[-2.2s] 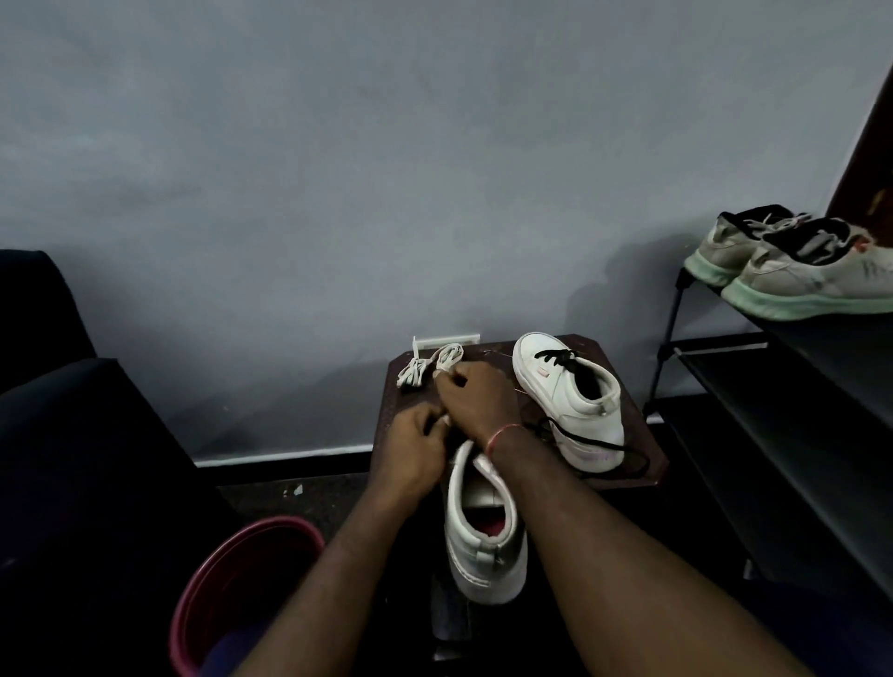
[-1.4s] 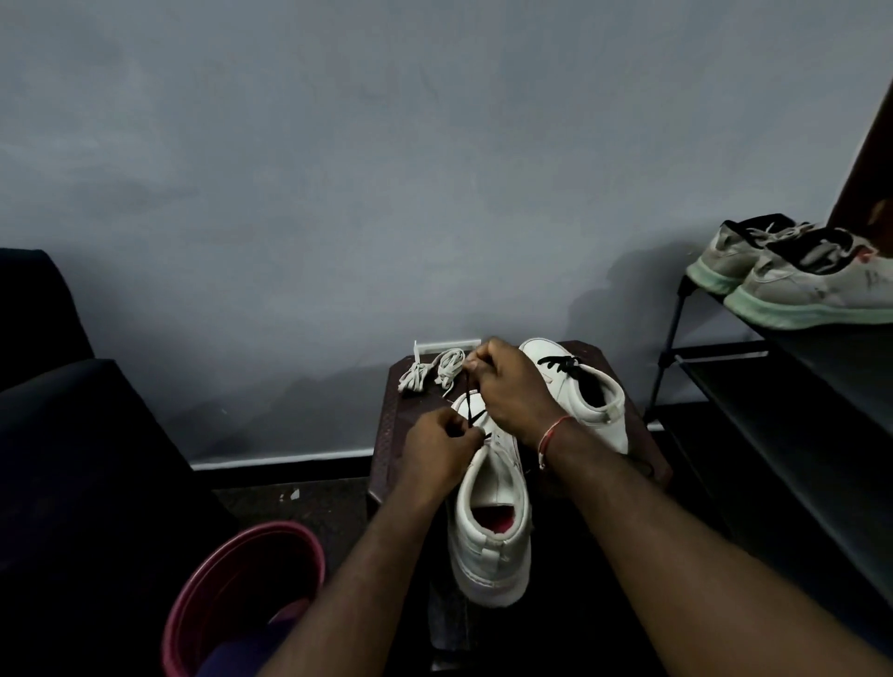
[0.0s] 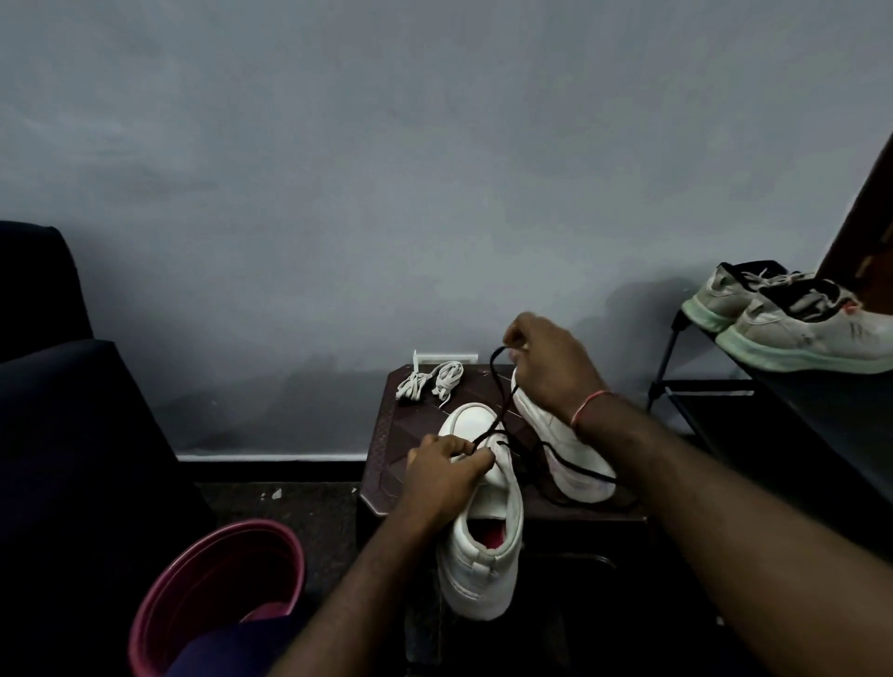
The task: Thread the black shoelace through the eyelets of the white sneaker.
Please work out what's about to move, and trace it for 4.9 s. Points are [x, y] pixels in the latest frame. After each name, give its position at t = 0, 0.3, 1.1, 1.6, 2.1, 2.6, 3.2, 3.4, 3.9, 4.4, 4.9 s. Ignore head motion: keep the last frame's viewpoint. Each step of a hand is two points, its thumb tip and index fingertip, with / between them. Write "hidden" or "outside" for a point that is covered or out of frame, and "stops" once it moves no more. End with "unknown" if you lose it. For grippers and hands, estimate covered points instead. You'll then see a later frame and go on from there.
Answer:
white sneaker: [481, 511] [481, 513] [479, 511] [469, 486] [456, 442] [456, 442] [461, 479] stops
black shoelace: [501, 398] [473, 446] [514, 440] [521, 442] [554, 463] [543, 459] [532, 423] [501, 370] [536, 455] [513, 455] [512, 329]
left hand: [489, 452]/[471, 473] [490, 455]/[481, 451] [487, 435]/[468, 423] [465, 412]/[461, 400] [538, 452]/[554, 451] [529, 485]/[551, 480] [525, 457]/[516, 429] [521, 476]/[507, 442] [509, 459]/[507, 432] [503, 467]/[499, 442] [495, 465]/[493, 431]
right hand: [513, 352]/[506, 339] [484, 444]/[465, 440] [543, 396]/[540, 386] [550, 427]/[543, 465] [557, 429]/[571, 480] [555, 369]/[531, 409] [558, 377]/[528, 401] [473, 364]/[466, 384] [552, 409]/[559, 460] [550, 419]/[563, 426] [473, 328]/[469, 336]

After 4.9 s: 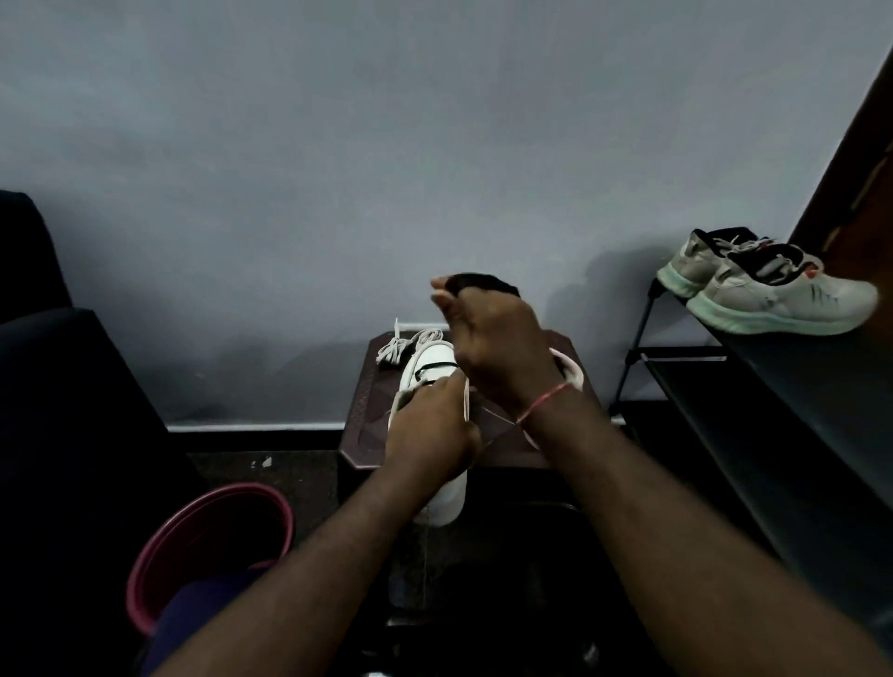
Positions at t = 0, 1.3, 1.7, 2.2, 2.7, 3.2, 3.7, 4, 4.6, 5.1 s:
white sneaker: [430, 430] [432, 434] [442, 441] [429, 417] [429, 417] [429, 417] [429, 417] [426, 419] [432, 410] [437, 409]
black shoelace: [477, 286] [492, 335] [479, 400] [518, 477] [542, 469] [509, 464] [382, 408] [338, 388] [392, 411] [388, 410]
left hand: [466, 420]/[465, 389] [467, 384]/[462, 393] [426, 331]/[442, 357] [508, 408]/[515, 485] [526, 416]/[530, 465] [499, 395]/[520, 425] [408, 400]/[455, 412] [329, 359]/[343, 382] [396, 409]/[388, 409] [408, 430]/[404, 414]
right hand: [439, 285]/[437, 295] [513, 296]/[509, 340] [520, 377]/[508, 420] [526, 413]/[525, 496] [543, 412]/[524, 474] [502, 413]/[476, 434] [435, 378]/[445, 390] [375, 412]/[406, 396] [391, 445]/[411, 396] [400, 439]/[420, 389]

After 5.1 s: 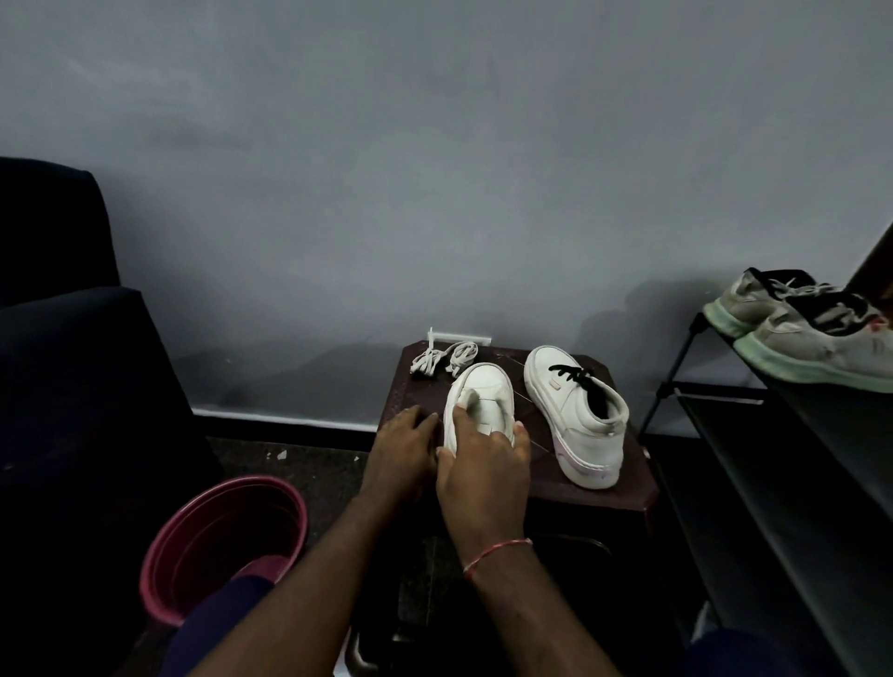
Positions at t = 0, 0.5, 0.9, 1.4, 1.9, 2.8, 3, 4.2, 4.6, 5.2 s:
white sneaker: [480, 430] [480, 445] [488, 431] [509, 434] [510, 427] stops
white sneaker: [579, 416] [579, 416] [575, 414] [579, 456] [580, 463] [582, 451] stops
black shoelace: [423, 422] [414, 431] [407, 438] stops
black shoelace: [572, 374] [572, 374] [572, 374] [572, 374] [593, 423] [526, 316] [500, 357] [578, 404] [572, 402] [587, 407]
left hand: [440, 444]/[435, 426] [435, 390]/[434, 373] [538, 430]/[531, 407] [537, 424]/[539, 409] [581, 414]/[576, 401] [500, 207]/[495, 189] [520, 278]/[513, 257] [438, 324]/[442, 322] [528, 392]/[519, 387] [559, 397]/[558, 393]
right hand: [436, 454]/[460, 405] [482, 417]/[491, 389] [564, 436]/[589, 434] [552, 464]/[582, 450] [597, 453]/[599, 418] [575, 419]/[581, 390] [536, 360]/[533, 350] [775, 328]/[792, 359] [594, 412]/[608, 408] [585, 412]/[586, 405]

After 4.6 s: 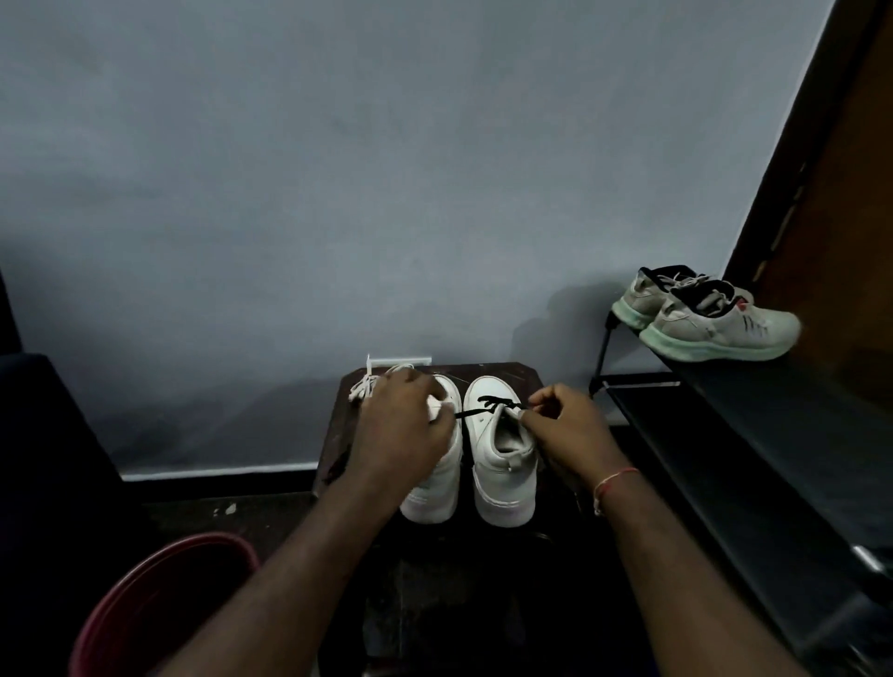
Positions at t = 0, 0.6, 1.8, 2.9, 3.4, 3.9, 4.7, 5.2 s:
black shoelace: [493, 405] [530, 391] [517, 374] [558, 370] [570, 355] [539, 358] [516, 328] [505, 336]
left hand: [450, 402]/[443, 398] [484, 402]/[484, 399] [483, 408]/[491, 400] [515, 396]/[516, 387] [524, 387]/[523, 381] [494, 388]/[497, 388] [467, 344]/[473, 365] [476, 365]/[474, 342]

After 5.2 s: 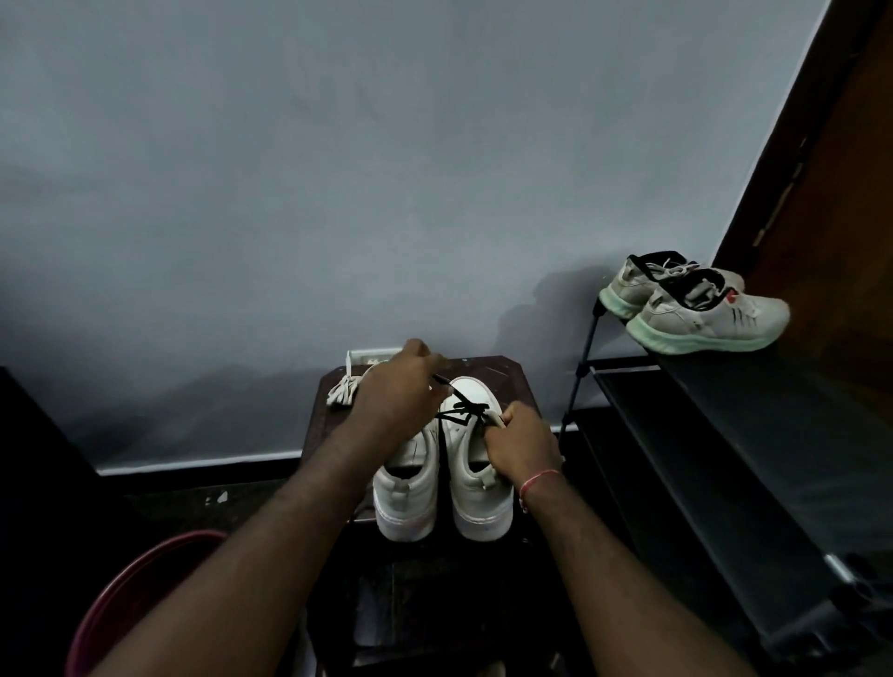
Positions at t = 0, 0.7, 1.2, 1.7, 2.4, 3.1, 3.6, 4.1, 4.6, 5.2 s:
white sneaker: [477, 459] [478, 459] [479, 460] [480, 460] [481, 460] [479, 459] [480, 459] [493, 446] [505, 469] [505, 477]
black shoelace: [462, 406] [472, 405] [481, 409] [481, 410] [487, 409] [463, 406] [406, 407] [487, 428] [487, 428] [495, 441]
left hand: [451, 380]/[450, 353] [382, 350]/[388, 353] [454, 402]/[467, 390] [471, 406]/[461, 415] [470, 415]/[465, 409] [407, 383]/[413, 381] [278, 324]/[280, 303] [494, 450]/[479, 452] [486, 465]/[491, 463] [486, 458]/[480, 459]
right hand: [494, 429]/[501, 430] [491, 428]/[499, 428] [494, 430]/[499, 425] [492, 431]/[498, 425] [486, 424]/[496, 423] [489, 427]/[496, 425] [488, 427]/[497, 425] [518, 422]/[530, 441] [524, 454]/[541, 472] [517, 438]/[517, 443]

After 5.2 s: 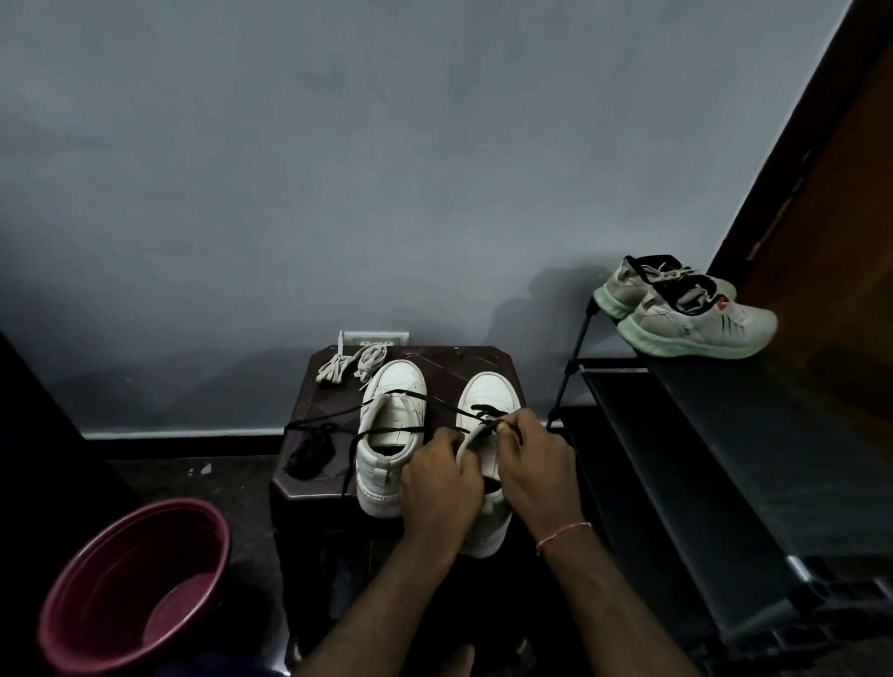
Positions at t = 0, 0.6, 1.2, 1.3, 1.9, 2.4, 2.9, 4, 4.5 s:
left hand: [469, 441]/[463, 442] [470, 444]/[469, 419] [466, 432]/[466, 419] [470, 435]/[469, 424] [471, 432]/[469, 417] [473, 440]/[473, 422] [465, 429]/[461, 423] [468, 442]/[472, 422] [482, 431]/[475, 413]
right hand: [501, 424]/[500, 428] [485, 429]/[481, 425] [486, 434]/[479, 409] [485, 437]/[483, 421] [509, 423]/[506, 382] [536, 388]/[534, 391] [582, 346]/[582, 339] [510, 435]/[505, 444] [501, 440]/[486, 415]

